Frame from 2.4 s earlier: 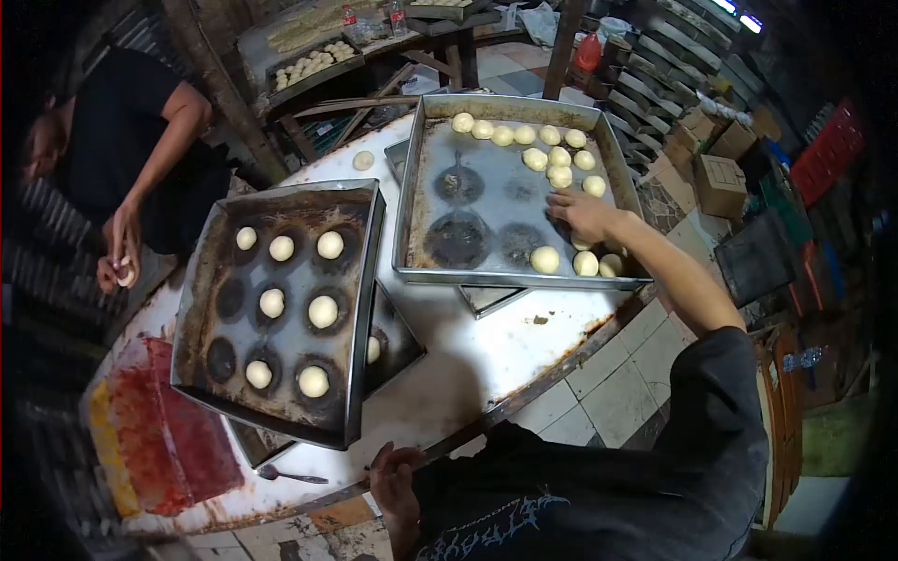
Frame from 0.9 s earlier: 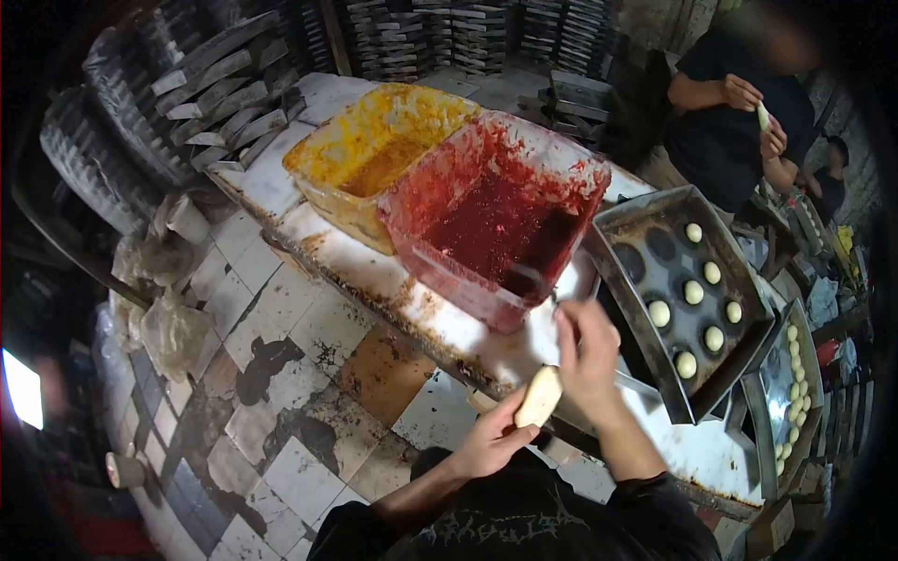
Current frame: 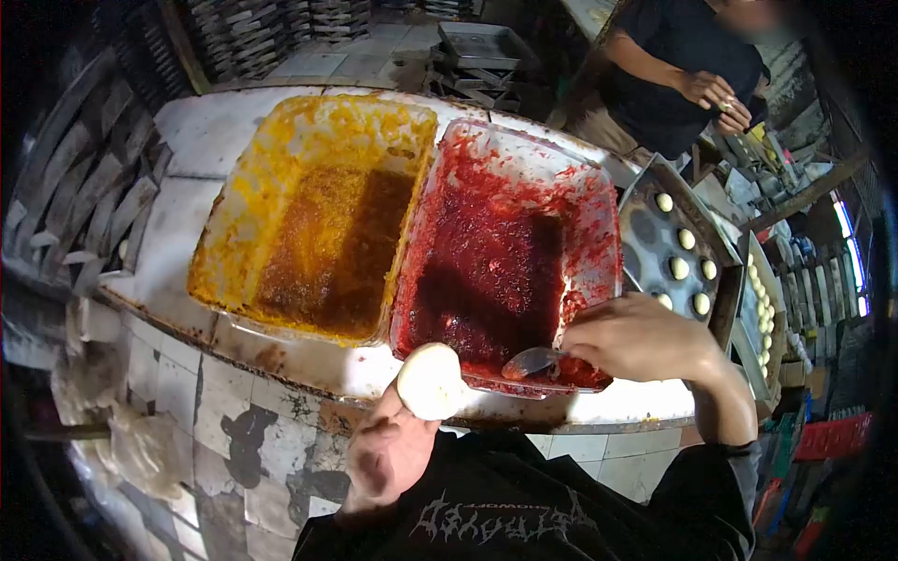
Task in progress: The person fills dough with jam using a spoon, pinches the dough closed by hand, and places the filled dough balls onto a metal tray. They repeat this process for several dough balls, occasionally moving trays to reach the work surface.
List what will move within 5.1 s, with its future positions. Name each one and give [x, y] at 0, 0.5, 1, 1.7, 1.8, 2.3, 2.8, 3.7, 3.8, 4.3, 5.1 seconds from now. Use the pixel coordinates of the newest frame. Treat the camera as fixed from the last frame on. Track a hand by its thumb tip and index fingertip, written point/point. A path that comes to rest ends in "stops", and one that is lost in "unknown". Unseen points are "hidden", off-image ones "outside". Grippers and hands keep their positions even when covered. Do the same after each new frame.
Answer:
metal spoon: [544, 359] [576, 351] [595, 399] stops
pale dough ball: [431, 381] [550, 359] [519, 515] [594, 551] [598, 560] [697, 525] [735, 501] [686, 499] [689, 496] [742, 456] [733, 409]
left hand: [404, 409]/[427, 352] [553, 383]/[522, 330] [503, 536]/[499, 502] [582, 549]/[568, 532] [583, 551]/[575, 533] [699, 522]/[700, 507] [734, 496]/[733, 483] [680, 490]/[681, 480] [683, 493]/[687, 481] [744, 451]/[744, 444] [733, 407]/[740, 396]
right hand: [591, 347]/[587, 349] [629, 402]/[636, 376] [624, 413]/[618, 414] [606, 553]/[605, 548] outside [706, 525]/[717, 510] [741, 503]/[745, 493] [688, 510]/[698, 502] [692, 504]/[702, 497] [740, 458]/[747, 453] [735, 409]/[736, 401]

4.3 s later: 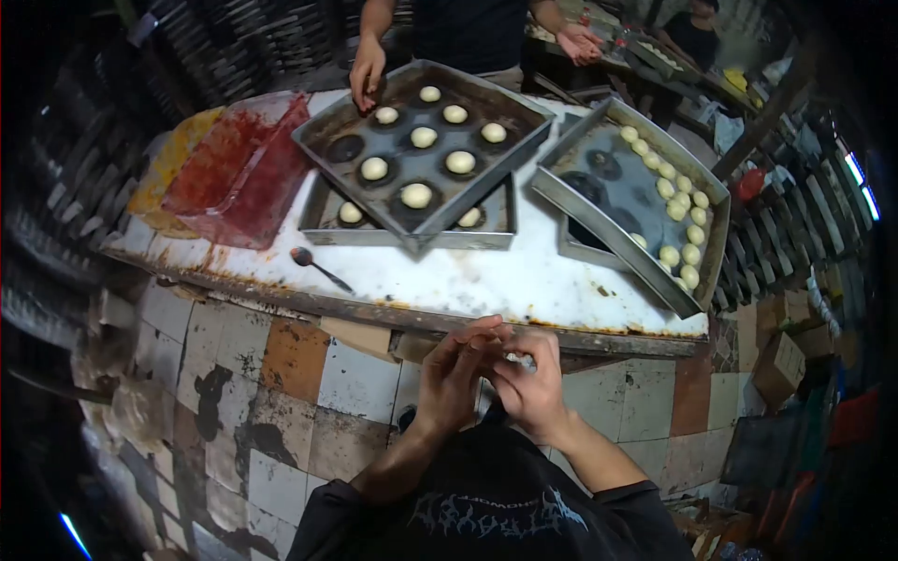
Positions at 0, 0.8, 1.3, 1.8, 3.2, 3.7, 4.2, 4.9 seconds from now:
metal spoon: [319, 268] [319, 268] [319, 268] [319, 268] [319, 268] hidden hidden [326, 82]
pale dough ball: [494, 356] [535, 305] hidden hidden hidden hidden hidden [346, 145]
left hand: [483, 339]/[495, 330] [551, 296]/[560, 275] [485, 347]/[484, 319] [380, 335]/[394, 312] [362, 445]/[353, 438] [255, 393]/[253, 382] [224, 374]/[226, 365] [300, 321]/[301, 311]
right hand: [496, 362]/[500, 348] [564, 303]/[564, 289] [534, 306]/[537, 301] [556, 321]/[554, 313] [304, 251]/[308, 236] [162, 165]/[165, 158] [235, 192]/[235, 196] [322, 71]/[323, 67]

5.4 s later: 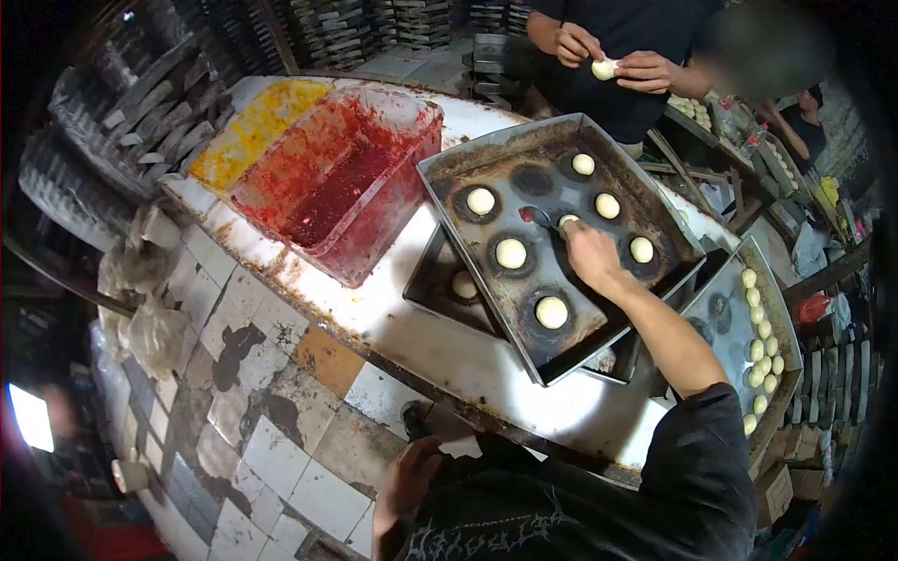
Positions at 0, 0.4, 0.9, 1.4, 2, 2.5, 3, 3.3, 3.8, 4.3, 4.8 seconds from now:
metal spoon: [550, 224] [552, 212] [552, 205] [441, 352] [454, 357] [454, 357] [454, 357] [454, 357] [336, 360] [313, 178] [305, 207]
pale dough ball: hidden hidden hidden hidden hidden [746, 372] [507, 528] [337, 554] [354, 407] [231, 283] [191, 217]
left hand: [438, 456]/[434, 437] [384, 479]/[386, 462] [314, 488]/[317, 478] [343, 495]/[348, 482] [495, 512]/[502, 499] [575, 539]/[583, 521] outside [317, 553]/[328, 539] [350, 413]/[346, 387] [226, 281]/[234, 274] [183, 227]/[190, 216]
right hand: [571, 234]/[570, 230] [562, 230]/[560, 231] [559, 232]/[556, 233] [448, 376]/[452, 370] [748, 374]/[750, 358] [744, 381]/[751, 367] outside [355, 484]/[353, 472] [337, 363]/[339, 360] [303, 165]/[309, 168] [286, 190]/[292, 193]

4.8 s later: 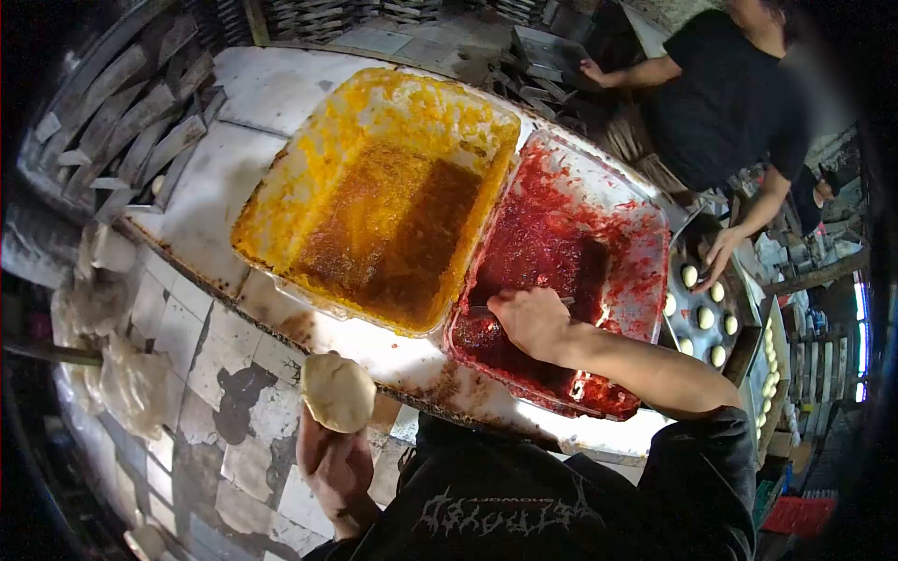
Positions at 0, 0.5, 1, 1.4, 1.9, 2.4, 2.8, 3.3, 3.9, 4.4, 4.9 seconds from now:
metal spoon: [490, 310] [534, 347] [557, 365] [610, 419] [595, 418] stops
pale dough ball: [338, 391] [422, 417] [486, 435] [617, 449] [585, 529] outside outside outside outside [652, 550] [682, 541]
left hand: [345, 426]/[318, 378] [427, 451]/[401, 380] [486, 459]/[460, 414] [604, 479]/[606, 429] [569, 550]/[574, 511] outside/[568, 542] outside outside outside/[689, 553] [651, 537]/[658, 532] [689, 534]/[697, 506]
right hand: [506, 309]/[501, 305] [564, 345]/[556, 345] [596, 372]/[593, 365] [646, 446]/[654, 444] [618, 451]/[618, 445] outside outside outside outside [649, 560]/[661, 559] [692, 536]/[697, 532]

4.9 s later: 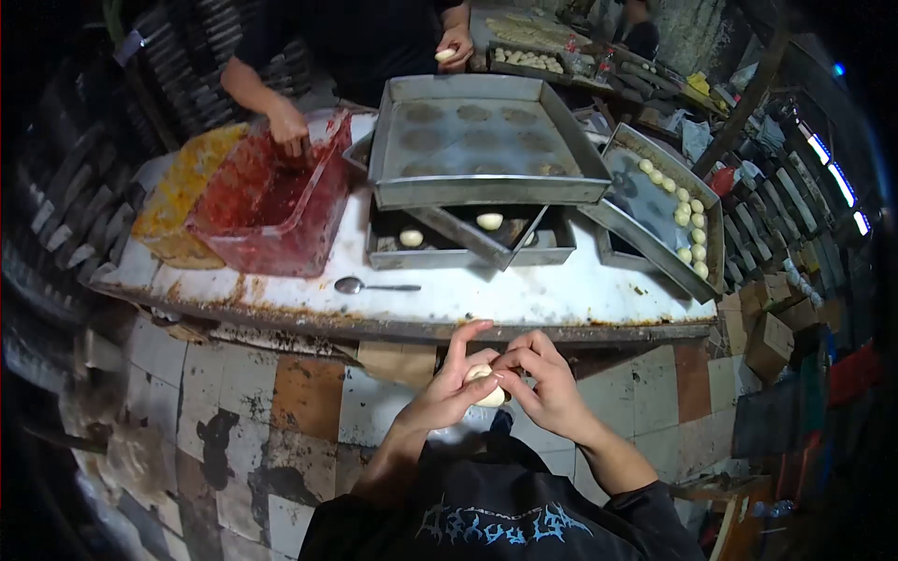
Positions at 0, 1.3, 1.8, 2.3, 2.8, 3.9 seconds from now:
pale dough ball: [485, 386] [413, 467] [362, 472] [451, 311] [423, 240] [416, 171]
left hand: [493, 371]/[483, 320] [410, 485]/[406, 454] [347, 472]/[350, 454] [463, 303]/[468, 287] [411, 201]/[422, 202] [364, 204]/[405, 191]
right hand: [500, 372]/[504, 361] [428, 479]/[425, 465] [372, 494]/[365, 478] [482, 321]/[481, 301] [439, 228]/[436, 210] [406, 153]/[407, 143]

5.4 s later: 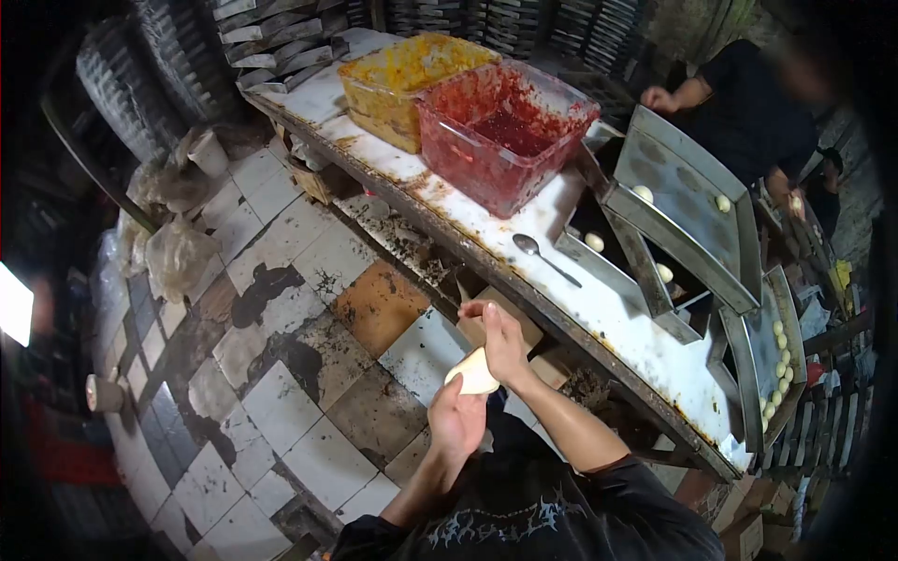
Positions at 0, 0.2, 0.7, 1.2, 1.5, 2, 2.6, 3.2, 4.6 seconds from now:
metal spoon: [543, 258] [543, 258] [536, 239] [518, 198] [506, 173] [484, 132] [537, 247] [548, 256] [548, 256]
pale dough ball: [474, 373] [457, 343] [503, 254] [414, 138] [391, 117] [438, 93] [448, 224] [399, 380] [624, 337]
left hand: [460, 372]/[475, 352] [443, 340]/[459, 323] [512, 260]/[503, 245] [419, 140]/[424, 135] [384, 117]/[398, 116] [417, 93]/[439, 95] [433, 220]/[448, 212] [396, 389]/[413, 362] [618, 332]/[630, 321]
right hand: [478, 310]/[466, 307] [519, 263]/[522, 256] [543, 232]/[547, 227] [497, 120]/[496, 122] [482, 133]/[482, 136] [480, 96]/[472, 80] [528, 241]/[525, 231] [413, 386]/[401, 371] [632, 338]/[640, 334]

